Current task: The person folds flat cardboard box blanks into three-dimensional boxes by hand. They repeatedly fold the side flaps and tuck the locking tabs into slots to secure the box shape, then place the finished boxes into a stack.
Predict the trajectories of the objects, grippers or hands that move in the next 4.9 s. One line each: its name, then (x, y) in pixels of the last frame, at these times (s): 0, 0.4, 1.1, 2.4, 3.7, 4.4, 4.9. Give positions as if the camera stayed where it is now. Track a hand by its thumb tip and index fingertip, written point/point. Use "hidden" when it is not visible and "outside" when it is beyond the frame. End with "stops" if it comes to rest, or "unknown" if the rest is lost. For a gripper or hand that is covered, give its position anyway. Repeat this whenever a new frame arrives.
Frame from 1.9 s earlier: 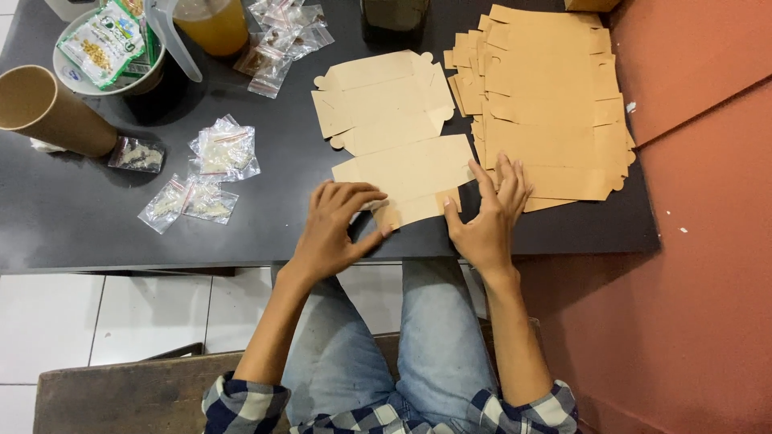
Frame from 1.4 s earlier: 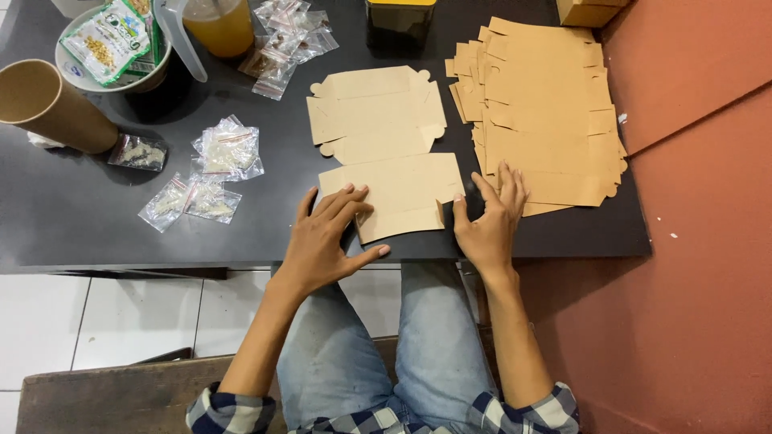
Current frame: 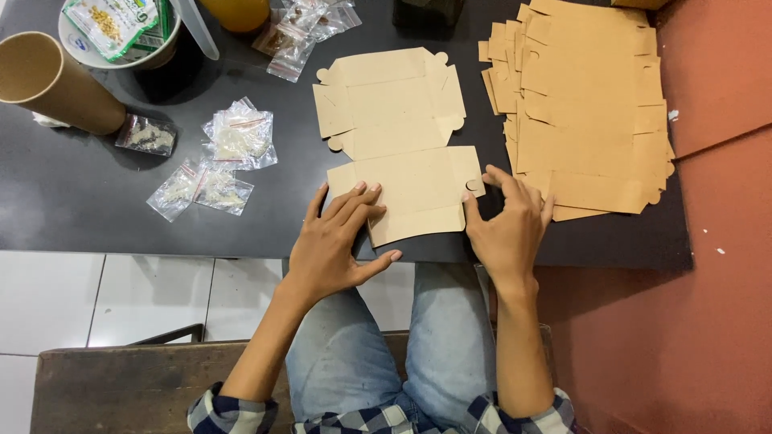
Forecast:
flat die-cut cardboard box blank: (397, 145) (398, 145) (390, 138) (389, 129) stops
left hand: (400, 254)/(386, 213) (402, 259)/(384, 215) (430, 185)/(423, 120) (418, 185)/(421, 103) stops
right hand: (469, 197)/(485, 171) (484, 178)/(482, 177) (444, 180)/(435, 153) (425, 198)/(407, 110) (423, 186)/(409, 111) (426, 200)/(408, 109) (427, 149)/(411, 113)

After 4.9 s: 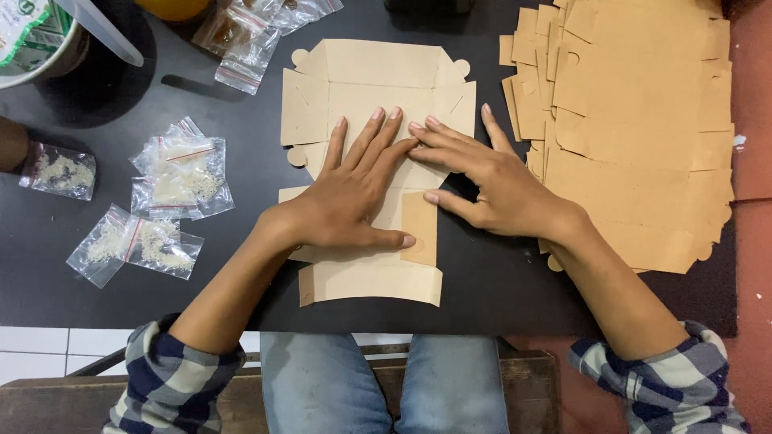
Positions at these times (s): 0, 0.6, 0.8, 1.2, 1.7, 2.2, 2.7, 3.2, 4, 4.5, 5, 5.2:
flat die-cut cardboard box blank: (375, 172) (376, 172) (375, 172) (376, 172) (376, 172) (378, 174) (375, 184) (406, 193) (417, 185) stops
left hand: (416, 244)/(417, 134) (417, 243)/(417, 134) (416, 244)/(417, 132) (418, 243)/(416, 132) (417, 244)/(417, 133) (411, 220)/(409, 113) (304, 258)/(277, 222) (362, 280)/(348, 227) (357, 215)/(349, 185) (383, 259)/(356, 177) (368, 223)/(354, 174) (364, 214)/(352, 174)
right hand: (428, 197)/(408, 150) (423, 263)/(408, 150) (422, 265)/(408, 150) (429, 197)/(408, 151) (425, 267)/(408, 151) (428, 219)/(409, 151) (433, 199)/(412, 210) (455, 188)/(433, 215) (450, 217)/(398, 242) (440, 214)/(401, 240) stops

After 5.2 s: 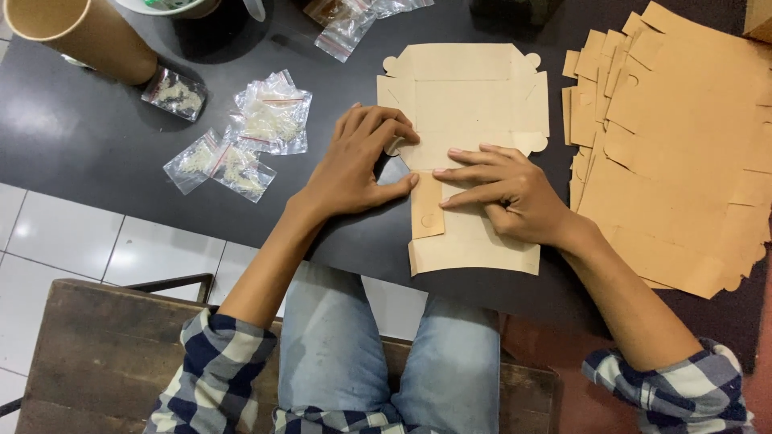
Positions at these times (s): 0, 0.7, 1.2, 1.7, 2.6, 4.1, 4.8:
flat die-cut cardboard box blank: (468, 159) (470, 161) (468, 161) (468, 162) (470, 162) (470, 185) (478, 222)
left hand: (416, 181)/(414, 144) (425, 225)/(429, 129) (423, 196)/(425, 127) (426, 246)/(428, 127) (423, 194)/(425, 128) (413, 218)/(414, 204) (390, 165)/(396, 154)
right hand: (486, 196)/(445, 210) (484, 193)/(447, 208) (481, 191)/(445, 207) (480, 191)/(446, 207) (480, 190)/(446, 207) (547, 205)/(534, 187) (558, 133)/(529, 135)

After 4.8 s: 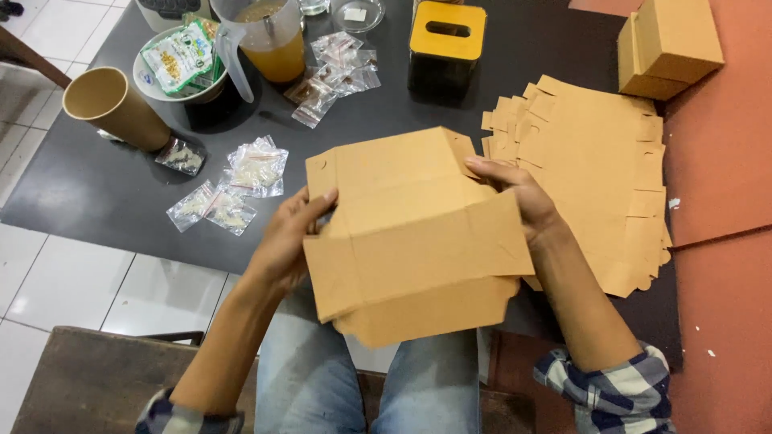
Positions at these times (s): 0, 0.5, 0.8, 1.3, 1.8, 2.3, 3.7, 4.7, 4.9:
flat die-cut cardboard box blank: (413, 235) (393, 213) (393, 190) (416, 223) (405, 215) (390, 216) (381, 223) stops
left hand: (335, 190)/(344, 185) (347, 165)/(335, 150) (358, 139)/(341, 130) (374, 166)/(370, 142) (379, 169)/(378, 166) (386, 176)/(375, 160) (403, 216)/(415, 181) (399, 205)/(412, 180) (398, 204)/(411, 178)
right hand: (466, 165)/(449, 168) (446, 186)/(453, 184) (449, 176)/(452, 167) (455, 197)/(459, 182) (451, 188)/(445, 155) (427, 206)/(426, 189) (426, 182)/(426, 152) (431, 175)/(427, 148) (428, 191)/(427, 139)

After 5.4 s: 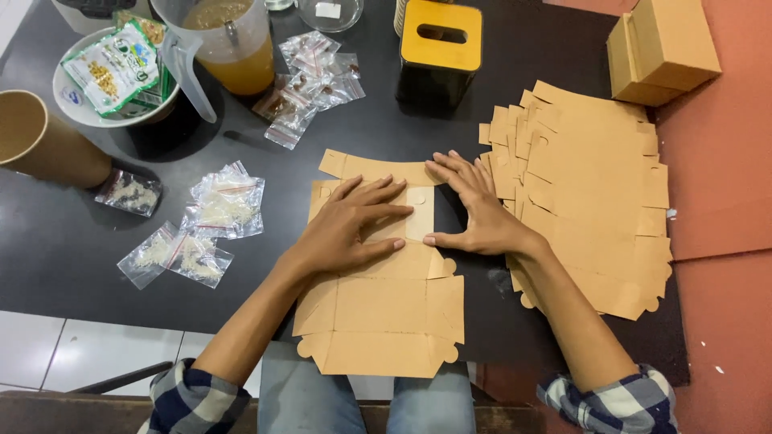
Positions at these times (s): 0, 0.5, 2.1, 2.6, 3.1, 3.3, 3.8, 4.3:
flat die-cut cardboard box blank: (380, 260) (381, 262) (384, 261) (379, 262) (386, 251) (390, 247) (400, 246) (403, 243)
left hand: (403, 245)/(414, 212) (404, 247)/(413, 216) (562, 372)/(545, 360) (322, 216)/(309, 184) (341, 206)/(351, 199) (350, 205)/(354, 196) (355, 200)/(375, 132) (365, 171)/(374, 126)
right hand: (424, 247)/(424, 164) (431, 195)/(430, 166) (430, 214)/(430, 168) (426, 232)/(419, 182) (439, 223)/(394, 176) (438, 220)/(390, 176) (386, 226)/(368, 198) (391, 224)/(372, 199)

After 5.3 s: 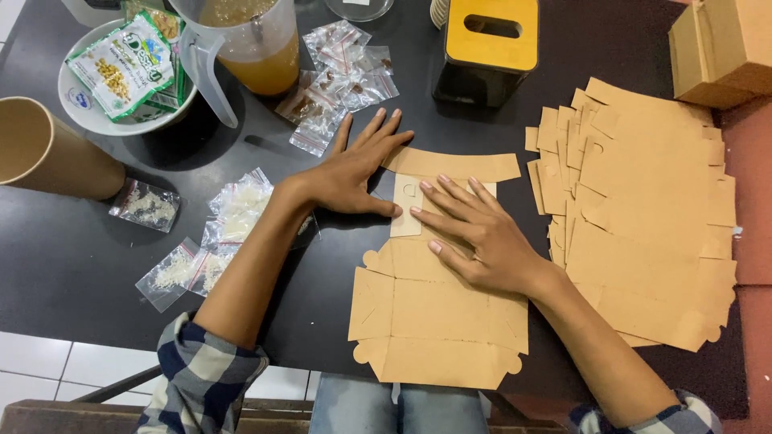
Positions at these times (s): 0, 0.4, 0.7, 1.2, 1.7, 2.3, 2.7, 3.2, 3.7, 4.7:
left hand: (406, 219)/(412, 137) (406, 181)/(410, 130) (408, 220)/(411, 131) (405, 224)/(411, 133) (404, 193)/(409, 132) (403, 234)/(411, 131) (404, 214)/(410, 130) (404, 193)/(410, 128) (399, 240)/(413, 132) (379, 210)/(379, 210)
right hand: (431, 245)/(410, 216) (429, 246)/(411, 218) (430, 245)/(410, 216) (430, 244)/(410, 216) (431, 244)/(410, 216) (431, 245)/(411, 217) (431, 244)/(410, 216) (432, 245)/(411, 216) (433, 246)/(412, 217) (483, 258)/(467, 274)

